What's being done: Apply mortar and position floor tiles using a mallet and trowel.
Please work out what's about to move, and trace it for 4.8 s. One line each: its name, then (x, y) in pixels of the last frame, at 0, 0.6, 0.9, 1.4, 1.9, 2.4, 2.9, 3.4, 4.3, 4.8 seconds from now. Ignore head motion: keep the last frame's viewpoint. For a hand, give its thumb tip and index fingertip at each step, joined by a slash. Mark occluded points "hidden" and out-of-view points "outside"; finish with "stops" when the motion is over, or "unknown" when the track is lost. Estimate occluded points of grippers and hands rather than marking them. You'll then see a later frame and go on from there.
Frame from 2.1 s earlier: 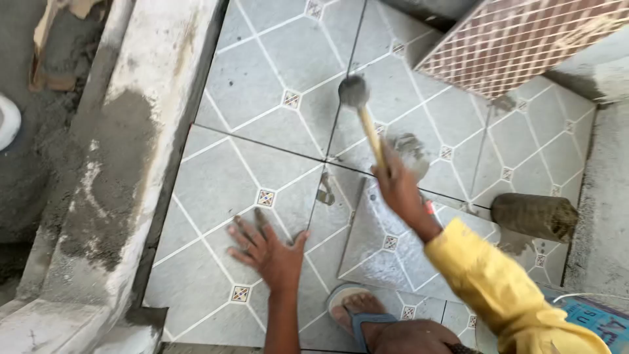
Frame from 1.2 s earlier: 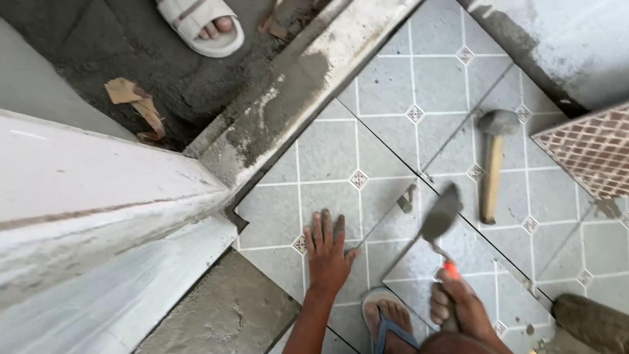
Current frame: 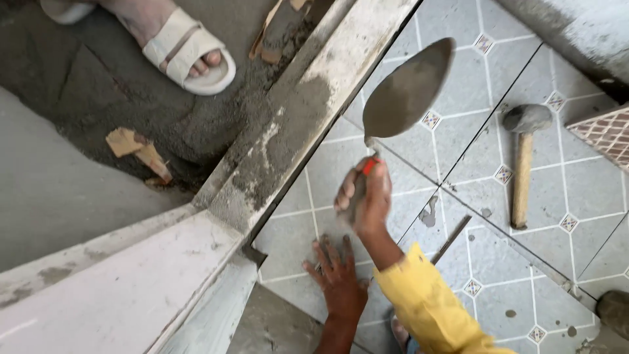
steel trowel with orange-grey handle: (378, 130) (333, 137) (335, 145) (345, 145) (335, 139) (334, 135) (467, 179) (456, 251) (415, 232) (421, 236)
left hand: (370, 280)/(343, 237) (370, 283)/(346, 245) (360, 266)/(343, 238) (365, 278)/(345, 245) (364, 275)/(342, 237) (365, 272)/(341, 235) (367, 283)/(342, 234) (356, 282)/(329, 235) (357, 271)/(335, 236) (359, 280)/(331, 234)
right hand: (368, 165)/(350, 176) (343, 152)/(328, 174) (344, 167)/(330, 187) (356, 169)/(337, 187) (342, 160)/(330, 179) (345, 150)/(331, 173) (467, 213)/(438, 212) (434, 255)/(428, 262) (388, 223)/(387, 234) (394, 241)/(397, 247)

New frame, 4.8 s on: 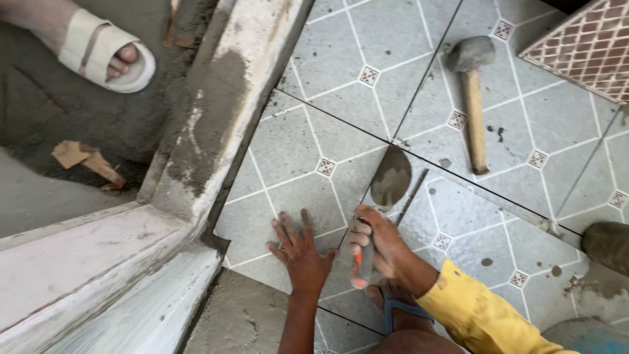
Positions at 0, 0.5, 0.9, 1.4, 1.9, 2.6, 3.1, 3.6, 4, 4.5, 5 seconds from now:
rubber mallet with wooden handle: (473, 96) (473, 96) (473, 96) (473, 96) (473, 96) (342, 161) (317, 151) (298, 167) (335, 204) (354, 218) (354, 218)
steel trowel with orange-grey handle: (381, 201) (373, 202) (385, 210) (495, 201) (507, 181) stops
left hand: (337, 252)/(300, 211) (335, 242)/(304, 211) (336, 241)/(304, 211) (348, 239)/(306, 212) (351, 223)/(319, 199) (346, 221)/(335, 198) (342, 218)/(331, 195) (343, 219)/(315, 196) (337, 225)/(321, 203) (335, 250)/(324, 230) (335, 247)/(325, 226)
right hand: (358, 209)/(362, 215) (347, 199)/(348, 210) (361, 210)/(359, 220) (474, 218)/(469, 210) (522, 203)/(568, 189) (359, 183)/(355, 175) (329, 170)/(335, 153) (313, 189)/(314, 170) (342, 233)/(342, 216) (382, 149)/(385, 141) (384, 153)/(385, 149)

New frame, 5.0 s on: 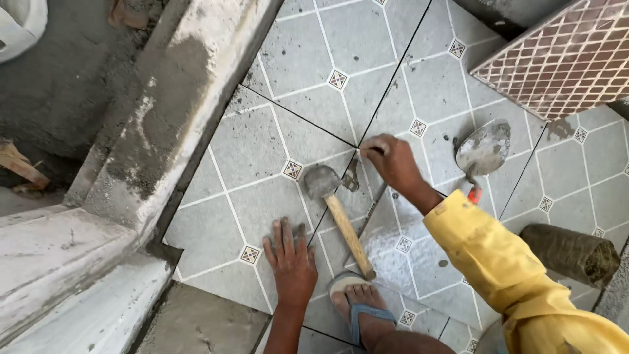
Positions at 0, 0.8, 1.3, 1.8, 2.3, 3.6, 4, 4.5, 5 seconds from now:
rubber mallet with wooden handle: (337, 213) (337, 213) (337, 213) (337, 224) (266, 226) (274, 248) stops
steel trowel with orange-grey handle: (474, 169) (474, 169) (474, 169) (481, 189) (374, 230) (351, 226) (350, 227) (360, 237) (414, 216)
left hand: (311, 246)/(302, 223) (316, 243)/(301, 224) (323, 241)/(307, 230) (357, 249)/(336, 242) (278, 262)/(258, 251) (364, 277)/(333, 264) (362, 275)/(335, 266) (382, 286)/(358, 275) (375, 303)/(353, 290)
right hand: (365, 149)/(367, 145) (355, 154)/(356, 151) (349, 157)/(351, 144) (469, 207)/(478, 204) (376, 246)/(377, 253) (366, 168)/(371, 165) (369, 167)/(371, 168) (379, 183)/(381, 165) (417, 236)/(415, 225)

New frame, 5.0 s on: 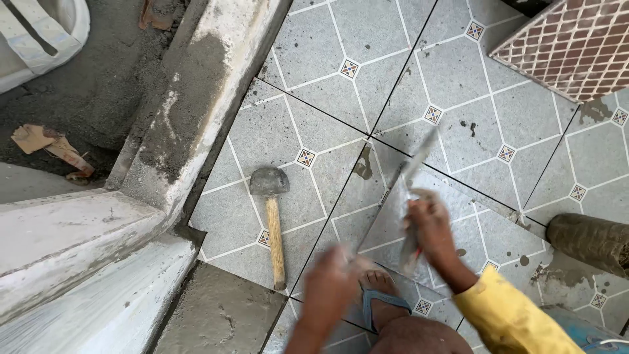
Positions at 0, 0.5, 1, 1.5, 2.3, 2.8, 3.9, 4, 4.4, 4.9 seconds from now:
rubber mallet with wooden handle: (273, 218) (274, 218) (287, 202) (270, 182) (283, 142) (280, 137) (278, 134) (279, 130) (296, 122) (294, 123)
steel trowel with orange-grey handle: (411, 185) (446, 152) stops
left hand: (365, 262)/(347, 252) (295, 245)/(274, 235) (282, 264)/(253, 240) (287, 275)/(250, 238) (281, 197)/(251, 156) (281, 195)/(252, 154) (308, 201)/(260, 158) (330, 207)/(285, 171) (335, 199)/(285, 167) (329, 209)/(310, 191)
right hand: (411, 203)/(411, 193) (402, 201)/(409, 191) (297, 219)/(296, 221) (301, 207)/(294, 177) (309, 170)/(306, 149) (306, 176)/(299, 151) (303, 165)/(303, 137) (304, 166)/(305, 140) (323, 163)/(320, 137) (327, 152)/(322, 142)

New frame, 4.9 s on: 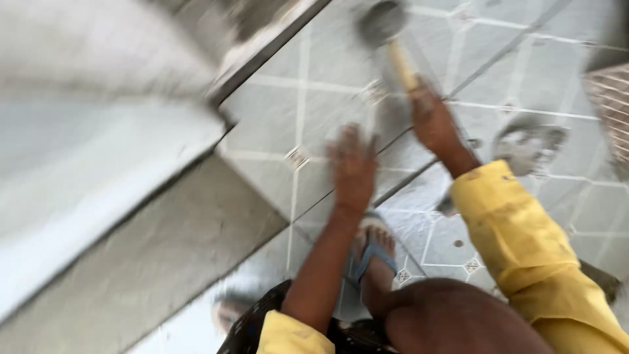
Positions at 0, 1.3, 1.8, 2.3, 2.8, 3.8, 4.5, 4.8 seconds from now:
rubber mallet with wooden handle: (397, 57) (374, 68) (374, 98) (378, 122) (388, 50) (330, 76) (297, 110) (293, 97)
left hand: (375, 161)/(373, 134) (346, 171)/(315, 129) (345, 168)/(309, 127) (350, 170)/(303, 131) (354, 168)/(308, 124) (324, 159)/(312, 121) (330, 158)/(311, 124) (344, 168)/(314, 123)
right hand: (415, 101)/(412, 89) (394, 109)/(396, 89) (390, 135)/(390, 113) (396, 157)/(395, 138) (402, 81)/(401, 67) (349, 108)/(354, 89) (322, 133)/(329, 107) (322, 130)/(326, 106)

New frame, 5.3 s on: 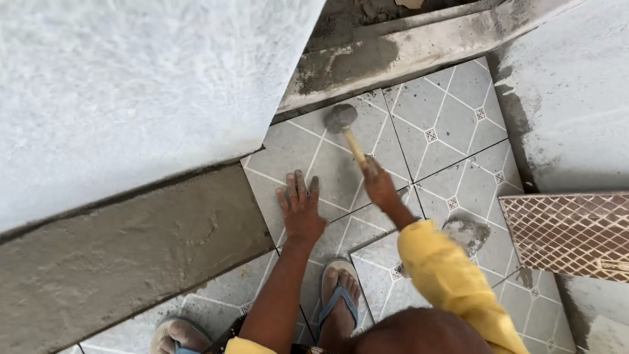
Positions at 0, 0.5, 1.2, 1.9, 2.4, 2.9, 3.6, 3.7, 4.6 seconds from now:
rubber mallet with wooden handle: (352, 143) (399, 117) (392, 169) (377, 227) (377, 227) (376, 222) (393, 140) (397, 150) (376, 146)
left hand: (327, 223)/(313, 177) (329, 223)/(314, 178) (332, 224)/(318, 178) (341, 219)/(321, 176) (346, 211)/(328, 173) (347, 159)/(354, 119) (338, 141)/(352, 122) (335, 142)/(351, 123) (340, 137)/(350, 121)
right hand: (365, 164)/(361, 162) (396, 137)/(389, 137) (398, 188)/(398, 181) (380, 143)/(392, 126) (367, 137)/(372, 118) (375, 229)/(380, 229) (398, 150)/(385, 160) (403, 152)/(391, 164) (388, 152)/(380, 170)

